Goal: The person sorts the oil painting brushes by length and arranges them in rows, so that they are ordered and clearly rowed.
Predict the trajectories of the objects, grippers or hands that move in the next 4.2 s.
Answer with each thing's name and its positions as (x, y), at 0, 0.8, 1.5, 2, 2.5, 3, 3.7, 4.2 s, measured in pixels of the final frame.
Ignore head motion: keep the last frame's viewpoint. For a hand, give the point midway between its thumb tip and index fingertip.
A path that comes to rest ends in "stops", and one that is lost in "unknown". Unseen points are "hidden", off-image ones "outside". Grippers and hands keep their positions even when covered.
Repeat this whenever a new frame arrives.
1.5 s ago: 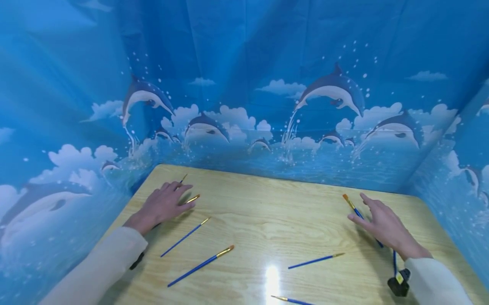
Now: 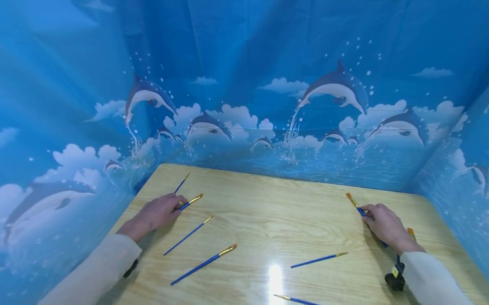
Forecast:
blue flat paintbrush: (366, 219) (363, 216) (362, 211) (345, 211) (327, 207) (307, 205) (281, 207) (274, 206)
right hand: (363, 214) (361, 216) (358, 209) (341, 202) (325, 197) (305, 198) (279, 202) (270, 202)

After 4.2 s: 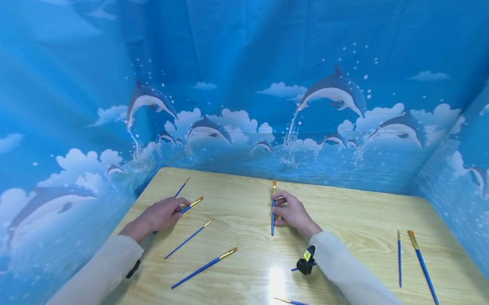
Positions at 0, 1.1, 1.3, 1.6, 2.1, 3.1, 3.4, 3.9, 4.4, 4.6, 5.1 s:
right hand: (270, 204) (267, 207) (267, 208) (267, 209) (267, 208) (267, 208) (268, 207) (276, 206) (286, 209) (291, 209) (300, 210)

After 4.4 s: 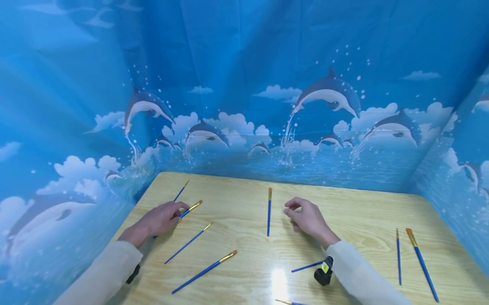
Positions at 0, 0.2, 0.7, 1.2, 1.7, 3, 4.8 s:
right hand: (285, 210) (289, 210) (299, 210) (314, 213) (331, 217) (403, 229) unknown

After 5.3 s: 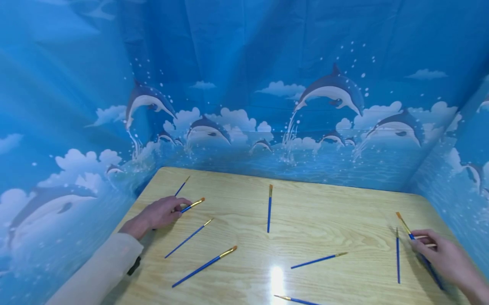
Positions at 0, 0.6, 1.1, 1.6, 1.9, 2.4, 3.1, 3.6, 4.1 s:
blue wide flat paintbrush: (419, 249) (401, 241) (376, 232) (343, 218) (325, 210) (299, 208) (282, 207) stops
right hand: (411, 238) (393, 230) (371, 222) (338, 210) (320, 203) (296, 199) (279, 201) (278, 205) (283, 202)

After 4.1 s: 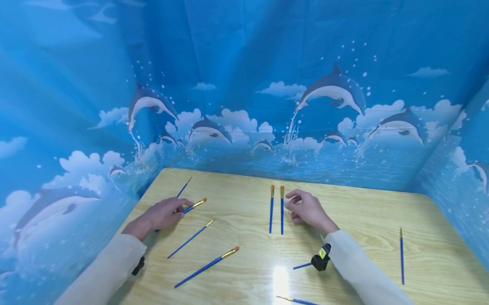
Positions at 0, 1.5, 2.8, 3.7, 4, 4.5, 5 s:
thin blue fine-tipped paintbrush: (321, 261) (322, 260) (334, 254) (334, 245) (325, 237) (309, 237) (293, 243)
right hand: (285, 202) (319, 253) (323, 252) (329, 245) (321, 235) (306, 234) (291, 233)

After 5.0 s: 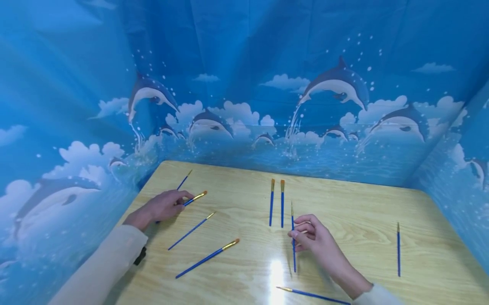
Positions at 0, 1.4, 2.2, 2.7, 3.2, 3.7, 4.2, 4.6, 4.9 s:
thin blue fine-tipped paintbrush: (293, 236) (267, 264) stops
slim blue round-tipped paintbrush: (313, 295) (313, 295) (313, 295) (313, 295) (313, 295) (313, 295) (313, 294) (318, 281) (322, 263)
right hand: (292, 227) (259, 260) (261, 260) (262, 259) (294, 259) (308, 283) (308, 290) (311, 284) (315, 265)

